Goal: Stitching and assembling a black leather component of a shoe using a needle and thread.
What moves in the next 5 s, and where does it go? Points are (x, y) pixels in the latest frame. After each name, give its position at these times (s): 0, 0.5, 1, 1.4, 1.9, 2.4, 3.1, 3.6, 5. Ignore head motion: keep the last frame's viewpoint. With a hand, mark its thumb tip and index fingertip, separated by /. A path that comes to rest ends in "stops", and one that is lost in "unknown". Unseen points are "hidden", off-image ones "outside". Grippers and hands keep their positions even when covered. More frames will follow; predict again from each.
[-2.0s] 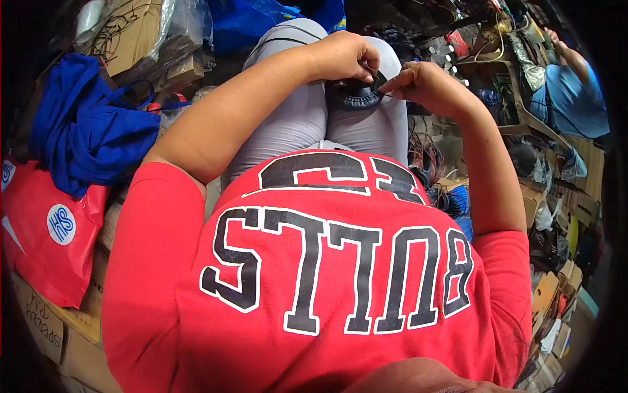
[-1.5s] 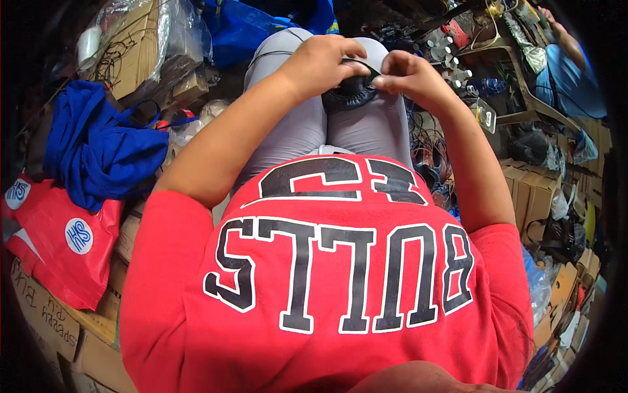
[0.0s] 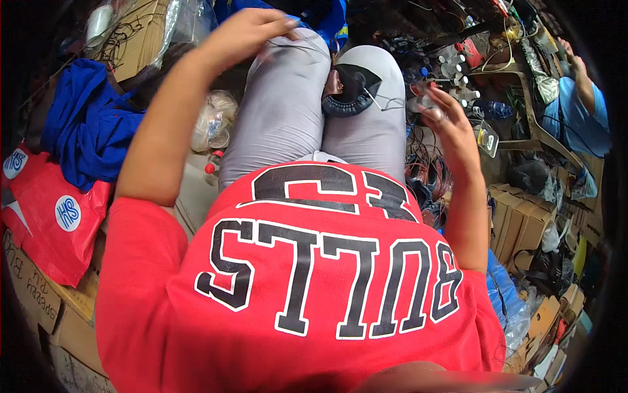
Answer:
black and brown leather shoe: (349, 89) (346, 99) (352, 99) (348, 98) (346, 99) (342, 101) (339, 100) (349, 93) (348, 97)
black stitching thread: (297, 45) (274, 47) (392, 101) (382, 97) (379, 98) (372, 97) (274, 47) (314, 70) (396, 118)
metal sewing needle: (372, 97) (391, 101) (412, 105) (391, 99) (389, 101) (376, 98) hidden hidden (375, 104)
left hand: (297, 30)/(299, 33) (372, 89)/(371, 84) (377, 93)/(377, 91) (371, 94)/(375, 90) (371, 96)/(377, 93) (364, 96)/(376, 94) (358, 86)/(380, 76) (310, 77)/(315, 64) (344, 17)/(320, 43)
right hand: (437, 110)/(433, 92) (371, 103)/(381, 101) (416, 116)/(410, 100) (401, 105)/(392, 95) (390, 108)/(385, 99) (395, 111)/(382, 100) (382, 102)/(377, 97) (382, 114)/(386, 101) (458, 199)/(460, 212)

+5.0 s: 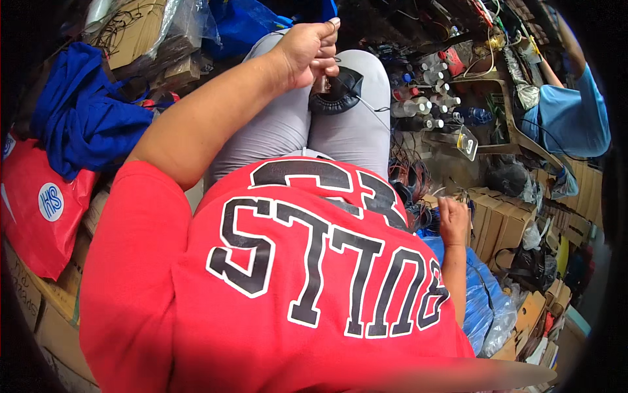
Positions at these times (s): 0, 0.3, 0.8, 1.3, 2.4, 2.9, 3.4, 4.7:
black stitching thread: (381, 118) (379, 121) (375, 108) (380, 118) (379, 112) (379, 97) (375, 79) (369, 107)
left hand: (338, 20)/(315, 43) (353, 33)/(343, 52) (279, 65)/(283, 45) (341, 119)/(340, 100) (326, 84)/(326, 77) (313, 80)/(308, 76) (326, 17)/(322, 45) (344, 120)/(336, 105)
right hand: (440, 197)/(441, 210) (429, 193)/(431, 203) (459, 128)/(460, 116) (358, 88)/(365, 96) (440, 118)/(440, 116) (406, 84)/(406, 94) (415, 85)/(413, 106) (423, 147)/(433, 164)

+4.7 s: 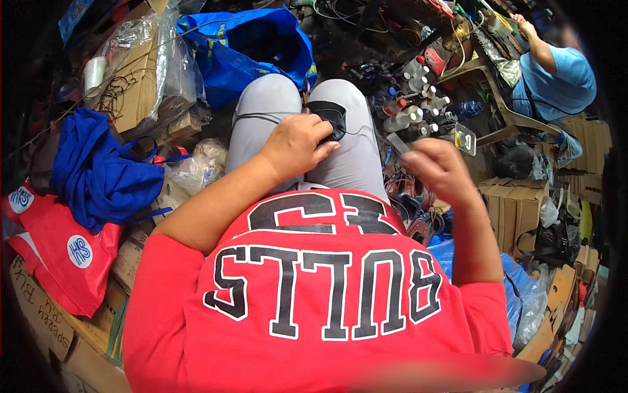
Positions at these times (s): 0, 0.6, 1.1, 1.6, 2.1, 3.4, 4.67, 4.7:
black and brown leather shoe: (327, 120) (239, 13) (224, 85) (215, 93) (213, 94) stops
black stitching thread: (355, 133) (280, 25) (263, 87) (263, 83) (258, 82) (262, 85) (255, 86) (255, 86)
left hand: (333, 150)/(324, 138) (213, 2)/outside (250, 111)/(248, 87) (252, 115)/(244, 93) (250, 114)/(241, 95) (256, 109)/(248, 98) (250, 109)/(241, 102) (251, 108)/(241, 102)
right hand: (408, 158)/(422, 172) (413, 132)/(412, 122) (379, 47)/(378, 36) (372, 43)/(376, 38) (371, 43)/(381, 28) (278, 98)/(262, 90) (283, 108)/(268, 97) (282, 107)/(267, 97)

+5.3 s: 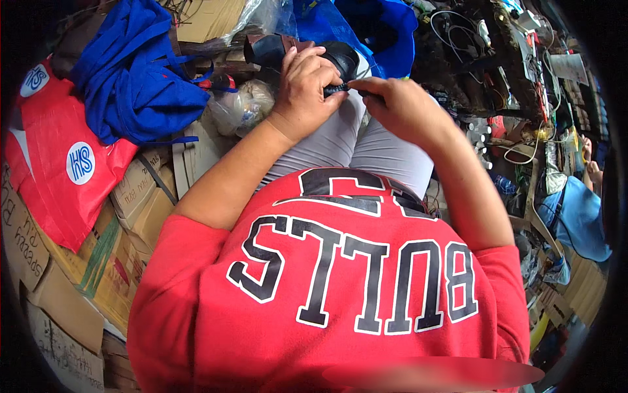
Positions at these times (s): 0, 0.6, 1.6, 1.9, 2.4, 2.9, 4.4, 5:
black and brown leather shoe: (312, 59) (330, 69) (325, 83) (328, 84) (330, 86) (333, 86) hidden (318, 61)
black-handled awl: (367, 93) (374, 91) (378, 83) (368, 82) (369, 84) (369, 86) (380, 105) (366, 106)
left hand: (340, 94)/(336, 83) (341, 73)/(355, 51) (337, 73)/(335, 64) (339, 75)/(338, 63) (344, 77)/(342, 62) (348, 79)/(347, 60) unknown
right hand: (369, 101)/(357, 86) (371, 98)/(366, 82) (376, 83)/(374, 84) (370, 83)/(367, 83) (370, 85)/(369, 84) (371, 89)/(370, 87) (377, 117)/(368, 94) (363, 113)/(360, 94)

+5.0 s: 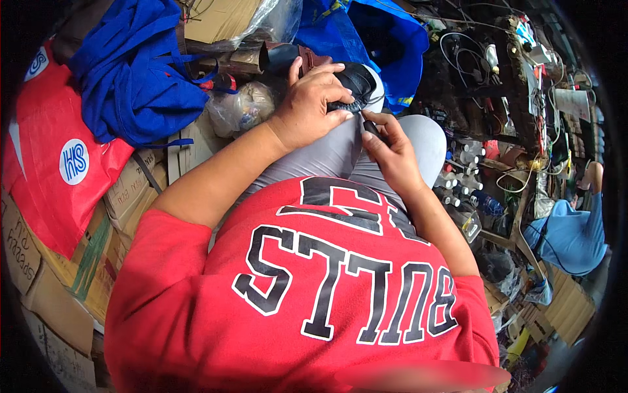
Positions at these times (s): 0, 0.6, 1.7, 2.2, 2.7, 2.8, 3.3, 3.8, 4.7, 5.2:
black and brown leather shoe: (329, 77) (328, 74) (326, 75) (323, 75) (324, 71) (325, 71) (322, 64) (316, 61) (342, 71) (363, 66)
black stitching thread: (374, 99) (375, 98) hidden (375, 98) hidden hidden hidden (364, 87) (381, 95) hidden
black-handled awl: (371, 128) (371, 124) (380, 105) (374, 127) (380, 117) (380, 112) (379, 105) hidden hidden hidden
left hand: (343, 114)/(349, 102) (347, 110)/(350, 98) (346, 116)/(349, 101) (345, 114)/(349, 100) (345, 113)/(348, 103) (347, 116)/(351, 107) (344, 108)/(345, 97) (331, 98)/(335, 90) (320, 102)/(353, 95) (363, 100)/(380, 98)
right hand: (367, 135)/(367, 115) (363, 128)/(365, 106) (380, 117)/(370, 102) (373, 134)/(369, 107) (380, 123)/(366, 106) (384, 121)/(371, 109) (371, 109)/(359, 104) (364, 117)/(351, 99) (463, 114)/(469, 108) (460, 105)/(469, 99)

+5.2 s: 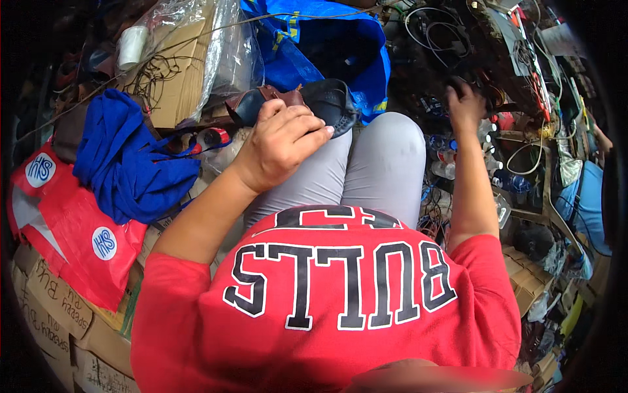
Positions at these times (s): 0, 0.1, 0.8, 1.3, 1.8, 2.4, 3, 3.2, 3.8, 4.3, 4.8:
black and brown leather shoe: (299, 105) (297, 108) (296, 125) (379, 148) (387, 183) (387, 169) (394, 168) (391, 167) (376, 158) (365, 119) (291, 256)
black stitching thread: hidden hidden hidden (420, 183) (410, 202) (363, 174) (435, 173) (439, 177) (497, 216) (422, 71) (355, 90)
left hand: (312, 139)/(326, 132) (313, 138)/(326, 132) (344, 155)/(349, 141) (384, 196)/(387, 197) (389, 162)/(401, 156) (332, 180)/(340, 166) (420, 158)/(421, 146) (424, 160)/(416, 148) (413, 136)/(403, 140) (308, 17)/(346, 25) (238, 215)/(256, 198)
right hand: (446, 89)/(454, 78) (413, 101)/(416, 81) (453, 143)/(465, 107) (417, 186)/(423, 189) (402, 180)/(409, 180) (416, 164)/(411, 138) (451, 186)/(448, 177) (453, 186)/(450, 180) unknown

